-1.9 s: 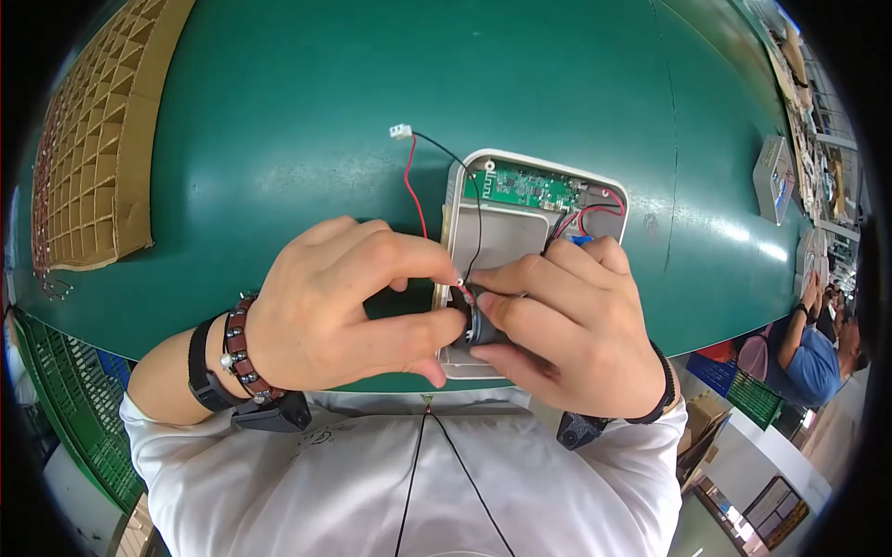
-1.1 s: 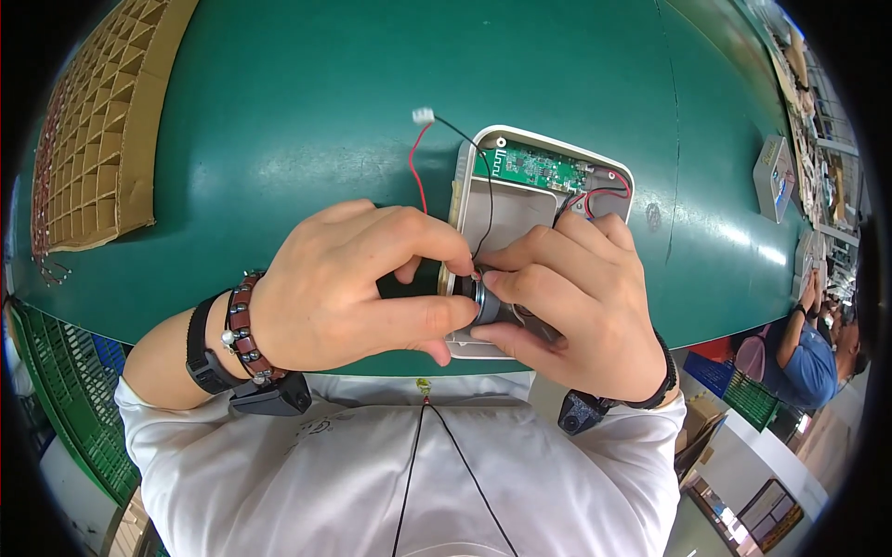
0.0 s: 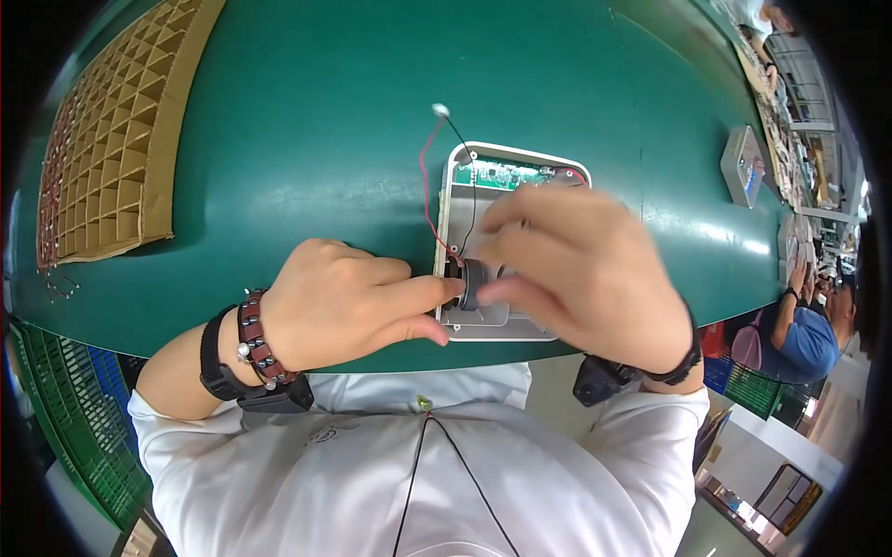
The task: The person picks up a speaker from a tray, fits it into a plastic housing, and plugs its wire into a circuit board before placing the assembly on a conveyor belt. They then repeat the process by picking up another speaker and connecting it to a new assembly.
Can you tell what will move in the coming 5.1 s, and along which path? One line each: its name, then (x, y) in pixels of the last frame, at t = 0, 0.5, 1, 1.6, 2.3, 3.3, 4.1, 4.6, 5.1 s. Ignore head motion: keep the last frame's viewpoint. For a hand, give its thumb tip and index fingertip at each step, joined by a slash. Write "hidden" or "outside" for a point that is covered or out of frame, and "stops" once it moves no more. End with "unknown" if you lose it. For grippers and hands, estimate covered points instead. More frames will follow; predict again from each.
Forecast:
left hand: (432, 341)/(439, 287) (417, 228)/(411, 184) (531, 228)/(516, 230) (458, 217)/(481, 170) (485, 271)/(501, 245) (469, 298)/(488, 167) (467, 290)/(492, 165) (476, 287)/(503, 176) (480, 257)/(522, 236)
right hand: (489, 289)/(496, 239) (497, 159)/(496, 116) (558, 198)/(593, 161) (570, 183)/(574, 166) (540, 225)/(549, 199) (546, 231)/(547, 209) (545, 239)/(542, 219) (554, 212)/(548, 196) (552, 215)/(547, 211)

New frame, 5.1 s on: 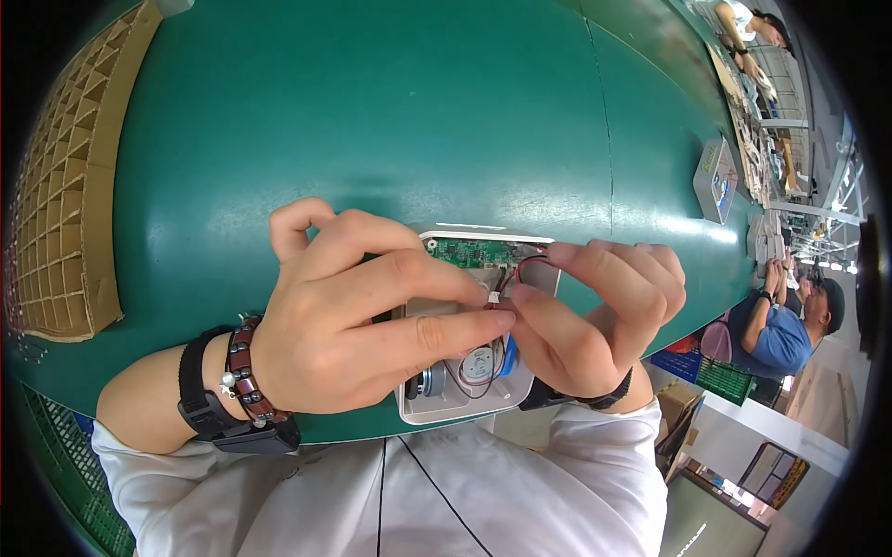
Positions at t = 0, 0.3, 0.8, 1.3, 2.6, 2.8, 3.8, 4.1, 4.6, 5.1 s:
white plastic housing with circuit board: (474, 326) (474, 326) (474, 326) (471, 320) (478, 321) (477, 330) (480, 336) (481, 344) (488, 314) (713, 153)
round black speaker with wires: (426, 382) (426, 382) (426, 382) (423, 371) (437, 365) (439, 366) (432, 354) (432, 354) (409, 320) hidden
left hand: (436, 338)/(480, 320) (443, 352)/(478, 326) (444, 374)/(460, 268) (448, 372)/(445, 224) (447, 376)/(455, 211) (434, 324)/(455, 208) (402, 234)/(437, 196) (405, 237)/(436, 201) (374, 220)/(395, 180) (341, 218)/(363, 181)
right hand: (513, 285)/(508, 294) (501, 300)/(505, 296) (526, 303)/(526, 297) (509, 285)/(513, 274) (499, 309)/(503, 263) (502, 309)/(501, 260) (439, 307)/(438, 291) (515, 322)/(504, 316) (403, 378)/(388, 329) (652, 144)/(660, 122)

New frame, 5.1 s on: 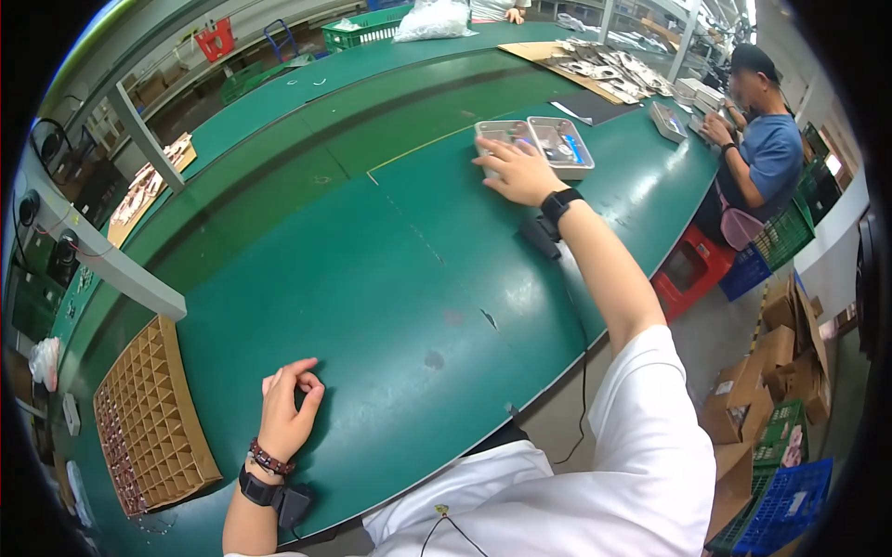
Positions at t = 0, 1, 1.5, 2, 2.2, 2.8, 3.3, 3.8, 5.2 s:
white plastic housing with circuit board: (505, 143) (633, 142) stops
left hand: (314, 390)/(312, 366) (331, 382)/(332, 372) (336, 393)/(335, 382) (335, 383)/(336, 377) (353, 383)/(353, 380) (435, 431)/(434, 427) (418, 443)/(421, 438) (118, 411)/(117, 408) (219, 330)/(212, 331)
right hand: (489, 183)/(478, 163) (149, 502)/(101, 491) unknown

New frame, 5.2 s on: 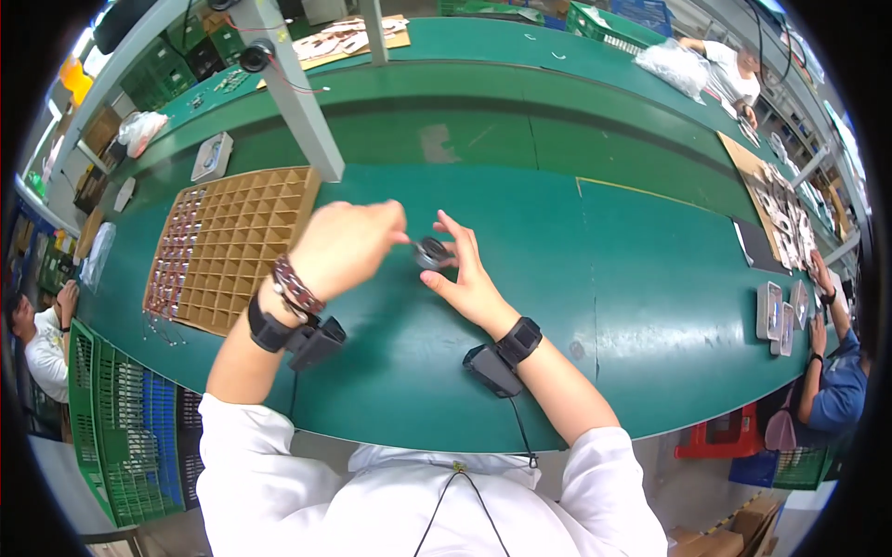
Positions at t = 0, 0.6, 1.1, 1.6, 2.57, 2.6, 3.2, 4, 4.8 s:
white plastic housing with circuit board: (212, 156) (212, 156) (212, 156) (212, 156) (212, 156) (212, 156) (212, 156) (328, 131) (470, 378)
round black speaker with wires: (432, 253) (533, 252) (511, 265) (507, 272) (500, 273) (502, 272) (499, 264) (545, 228) (557, 240)
left hand: (389, 231)/(381, 227) (492, 264)/(490, 252) (496, 276)/(494, 262) (494, 282)/(491, 269) (506, 277)/(496, 268) (503, 274)/(496, 265) (498, 278)/(493, 250) (365, 123)/(366, 114) (413, 418)/(433, 367)
right hand: (425, 266)/(437, 223) (511, 254)/(529, 227) (507, 272)/(504, 234) (507, 282)/(498, 237) (513, 285)/(505, 245) (513, 284)/(510, 243) (512, 261)/(504, 244) (565, 220)/(541, 215) (573, 246)/(561, 229)

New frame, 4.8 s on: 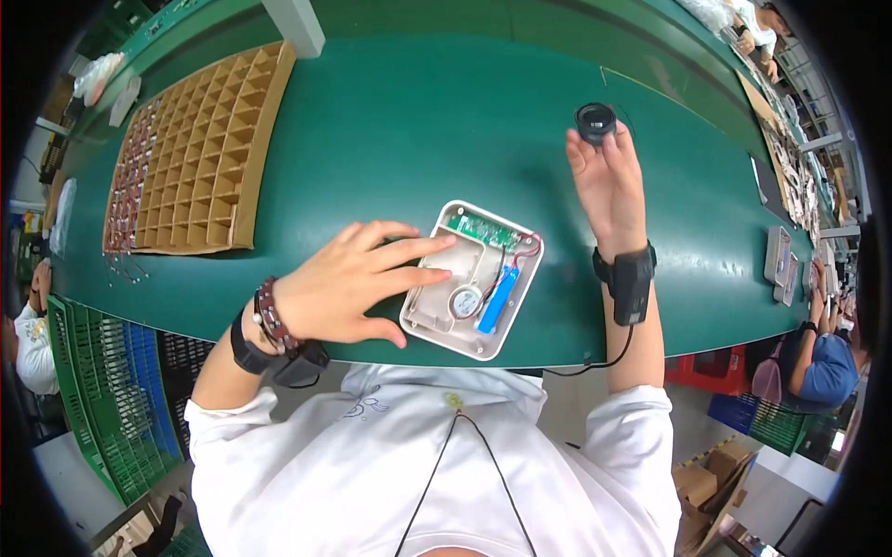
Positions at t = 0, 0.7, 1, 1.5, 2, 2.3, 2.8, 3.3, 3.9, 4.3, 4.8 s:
white plastic housing with circuit board: (471, 280) (476, 251) (483, 251) (484, 252) (478, 252) (483, 251) (493, 263) (487, 267) (489, 262) (493, 270) (498, 275)
round black speaker with wires: (595, 123) (475, 296) (468, 306) (464, 304) (458, 300) (462, 289) (465, 290) (461, 296) stops
left hand: (420, 328)/(444, 261) (434, 332)/(439, 290) (426, 314)/(425, 302) (434, 322)/(436, 303) (431, 317)/(436, 302) (421, 297)/(444, 288) (426, 285)/(455, 281) (484, 230)/(478, 214) (476, 218)/(481, 197) (466, 218)/(472, 201) (468, 217)/(467, 206)
right hand: (614, 133)/(598, 113) (475, 329)/(490, 285) (470, 341)/(483, 292) (465, 338)/(476, 291) (464, 330)/(470, 283) (468, 318)/(470, 277) (532, 234)/(539, 214) (518, 215)/(511, 206) (524, 238)/(520, 230) (530, 242)/(526, 227) (533, 238)/(525, 223)

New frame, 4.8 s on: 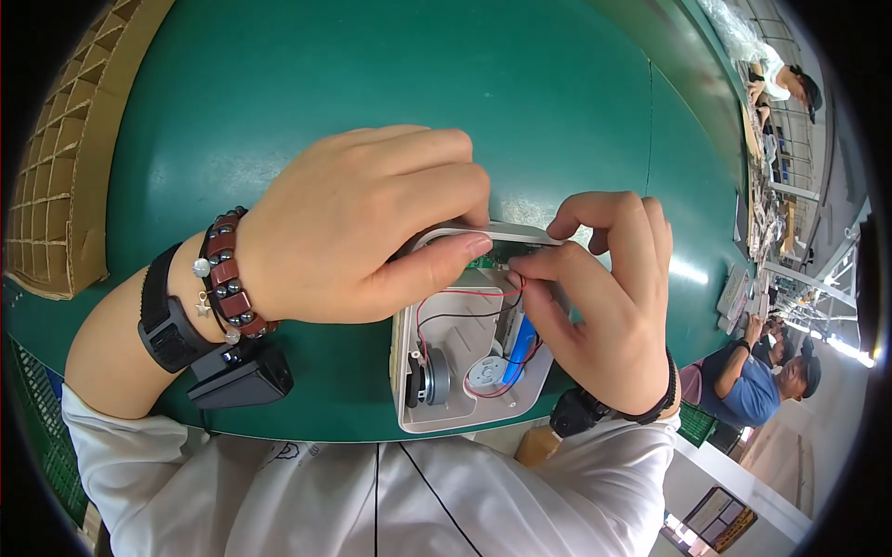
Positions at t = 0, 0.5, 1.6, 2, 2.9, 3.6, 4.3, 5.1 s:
white plastic housing with circuit board: (475, 327) (481, 326) (489, 278) (746, 256) (754, 275) stops
white plastic housing with circuit board: hidden hidden hidden hidden outside (525, 237) (385, 278) (377, 381)
left hand: (449, 244)/(449, 221) (456, 237)/(455, 223) (434, 180)/(436, 174) (411, 115)/(421, 134) (388, 10)/(394, 49) unknown
right hand: (536, 280)/(539, 268) (532, 283)/(538, 275) (417, 383)/(421, 339) (676, 248)/(703, 218) outside (543, 288)/(534, 283) (478, 337)/(477, 336) (412, 445)/(407, 287)

